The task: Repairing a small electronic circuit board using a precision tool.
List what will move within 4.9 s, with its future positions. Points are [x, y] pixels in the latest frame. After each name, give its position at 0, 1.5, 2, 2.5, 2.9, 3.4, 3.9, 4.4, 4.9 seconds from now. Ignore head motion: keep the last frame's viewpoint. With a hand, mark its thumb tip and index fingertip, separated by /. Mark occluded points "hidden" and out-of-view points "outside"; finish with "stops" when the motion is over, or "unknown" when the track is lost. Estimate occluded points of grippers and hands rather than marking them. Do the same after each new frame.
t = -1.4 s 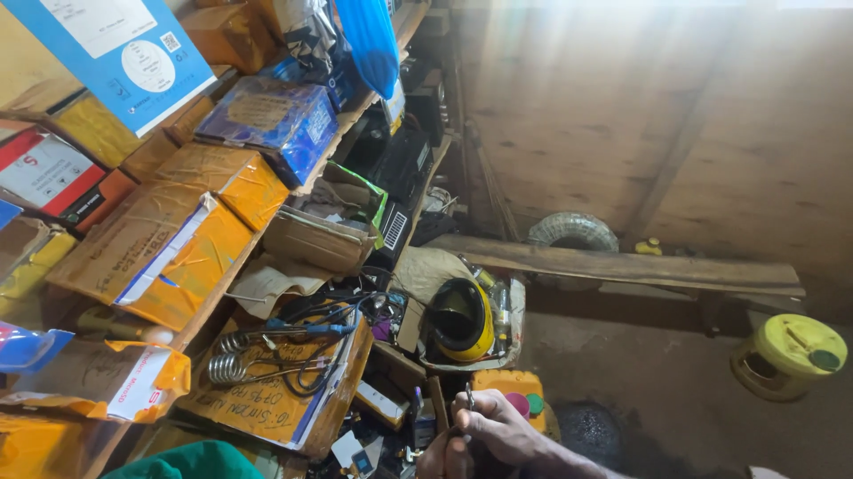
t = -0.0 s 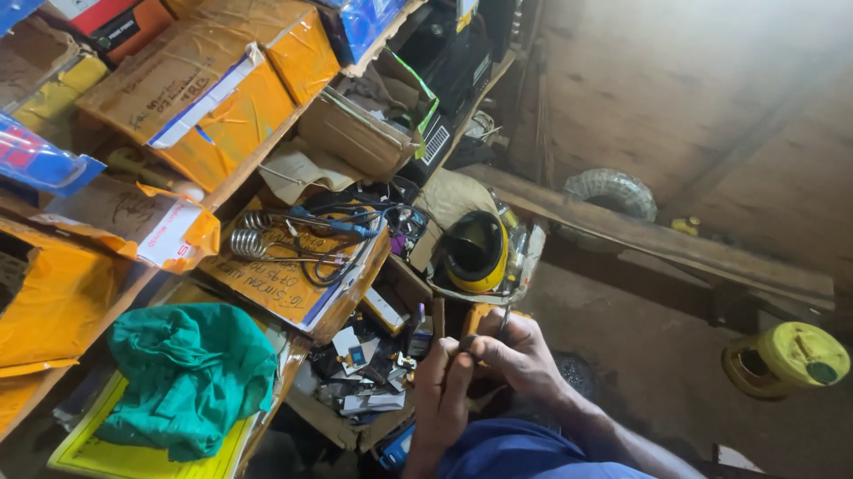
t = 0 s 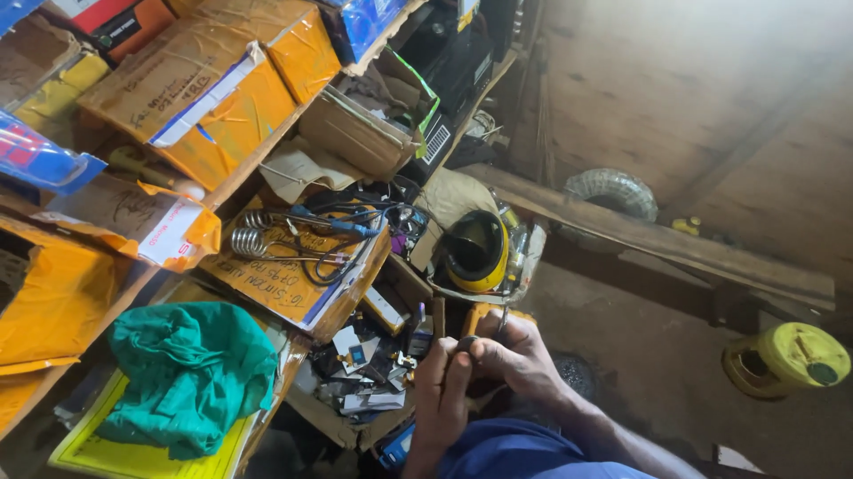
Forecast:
black metal tweezers: [503, 325] [513, 321] [511, 321] [510, 319] [607, 288] [769, 190] [823, 148] [727, 109] [681, 66]
small black electronic component: [465, 343] hidden hidden hidden [543, 318] [668, 232] [673, 184] [677, 140] [659, 87]
left hand: [462, 354]/[474, 362] [457, 345]/[454, 355] [409, 344]/[408, 346] [507, 338]/[503, 353] [543, 302]/[541, 308] [665, 216]/[663, 223] [737, 173]/[739, 179] [683, 138]/[683, 136] [663, 92]/[655, 92]
right hand: [475, 343]/[488, 353] [494, 344]/[487, 348] [493, 345]/[489, 346] [510, 330]/[496, 327] [600, 305]/[584, 297] [755, 200]/[740, 198] [812, 159]/[796, 159] [726, 118]/[717, 124] [678, 78]/[672, 82]

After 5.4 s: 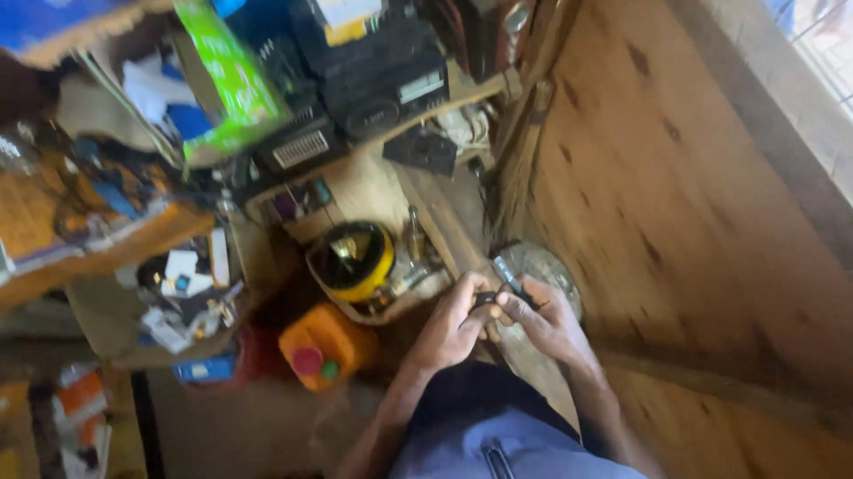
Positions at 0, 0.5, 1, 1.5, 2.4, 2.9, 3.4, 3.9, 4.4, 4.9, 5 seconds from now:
black metal tweezers: [512, 281] [531, 319] [487, 294] [441, 219] [506, 263] [554, 286] [597, 213] [643, 179] [697, 158] [666, 170] [656, 173]
small black electronic component: [484, 299] [504, 335] [467, 318] [422, 248] [493, 289] [536, 307] [566, 251] [610, 215] [634, 197] [619, 205] [612, 207]
left hand: [503, 308]/[498, 297] [514, 344]/[508, 331] [476, 322]/[475, 313] [435, 249]/[432, 240] [503, 297]/[496, 299] [545, 311]/[539, 303] [581, 259]/[569, 234] [621, 228]/[603, 195] [631, 205]/[618, 180] [621, 211]/[609, 192] [613, 215]/[601, 195]
right hand: [500, 298]/[503, 309] [519, 335]/[519, 336] [480, 310]/[479, 310] [429, 250]/[436, 254] [504, 282]/[499, 282] [555, 304]/[545, 298] [576, 258]/[565, 243] [622, 214]/[604, 214] [669, 195]/[637, 192] [637, 207]/[616, 200] [629, 211]/[609, 203]

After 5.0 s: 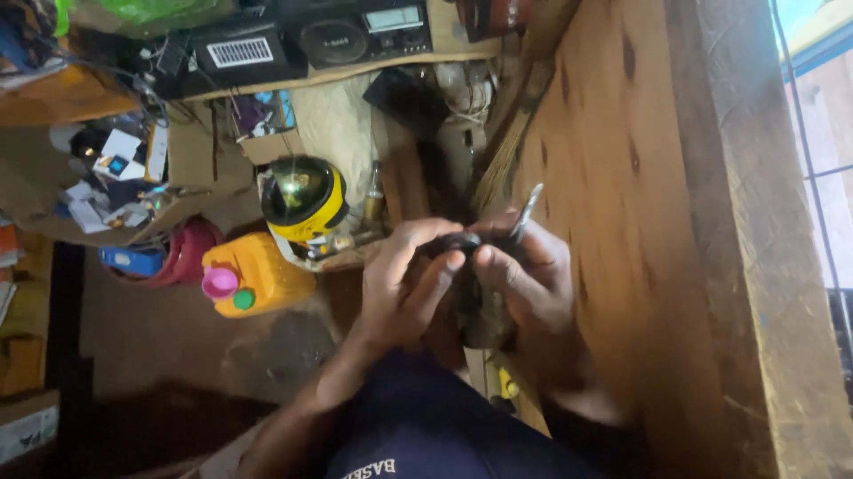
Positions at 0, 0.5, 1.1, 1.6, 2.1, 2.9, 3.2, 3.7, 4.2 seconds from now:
black metal tweezers: [524, 217] [453, 228] [422, 260] [400, 276] [424, 207] [251, 277] outside outside outside
small black electronic component: [460, 242] [408, 258] [386, 282] [371, 292] [343, 233] [194, 267] [184, 427] outside outside
left hand: [459, 252]/[454, 223] [409, 267]/[403, 244] [392, 289]/[387, 264] [380, 300]/[373, 276] [325, 232]/[338, 221] [174, 267]/[211, 243] [119, 446]/[173, 403] outside outside
right hand: [471, 254]/[463, 235] [424, 261]/[414, 248] [398, 286]/[387, 278] [386, 300]/[378, 293] [377, 231]/[376, 224] [171, 306]/[220, 268] [199, 441]/[234, 402] outside outside

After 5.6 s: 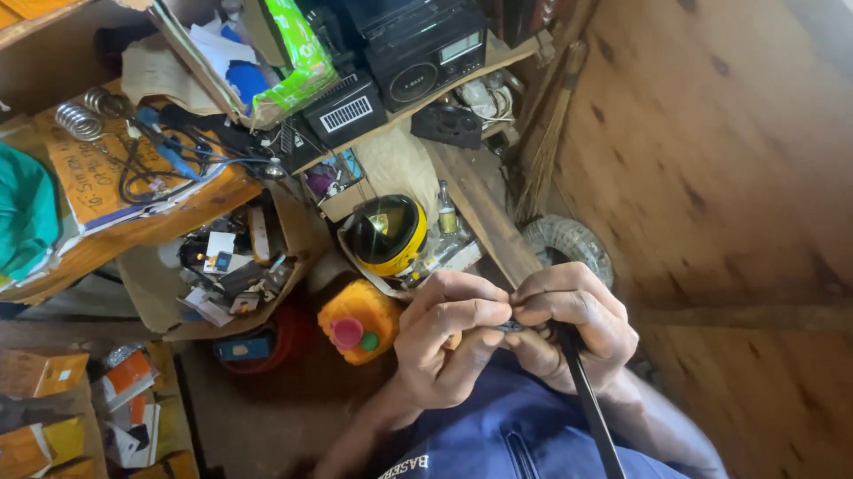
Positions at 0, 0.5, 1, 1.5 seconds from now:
black metal tweezers: [589, 403] [630, 416] [660, 389] [689, 393]
small black electronic component: [508, 326] [545, 336] [558, 312] [606, 318]
left hand: [493, 332]/[501, 312] [538, 339]/[540, 322] [544, 316]/[550, 298] [604, 322]/[602, 303]
right hand: [511, 335]/[522, 313] [553, 341]/[557, 320] [569, 331]/[579, 306] [613, 325]/[616, 306]

